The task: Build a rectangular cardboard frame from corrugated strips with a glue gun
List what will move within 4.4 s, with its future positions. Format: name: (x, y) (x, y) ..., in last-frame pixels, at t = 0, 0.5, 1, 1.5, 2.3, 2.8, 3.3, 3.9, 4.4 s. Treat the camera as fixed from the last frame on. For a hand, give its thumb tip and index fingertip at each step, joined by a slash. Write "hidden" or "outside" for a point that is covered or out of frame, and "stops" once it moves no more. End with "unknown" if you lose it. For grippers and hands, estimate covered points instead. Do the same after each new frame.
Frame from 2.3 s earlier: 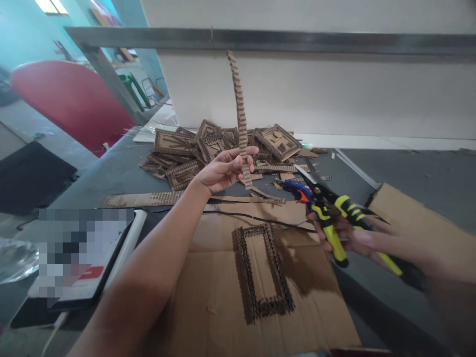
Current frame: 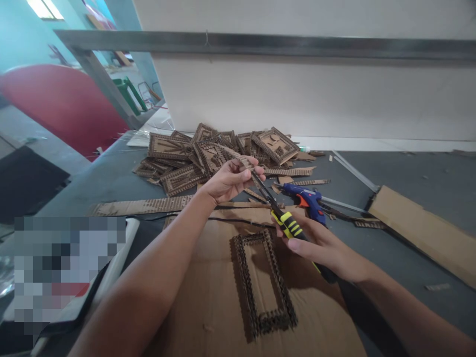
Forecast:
left hand: (253, 175)/(254, 163) (253, 176)/(253, 166) (253, 176)/(253, 165) (256, 177)/(258, 168) (258, 180)/(261, 171) (255, 174)/(257, 166) (256, 176)/(257, 170) stops
right hand: (286, 240)/(267, 217) (288, 239)/(270, 217) (284, 240)/(266, 220) (287, 239)/(281, 235) (284, 239)/(272, 230) (285, 238)/(275, 233) (282, 245)/(268, 223) stops

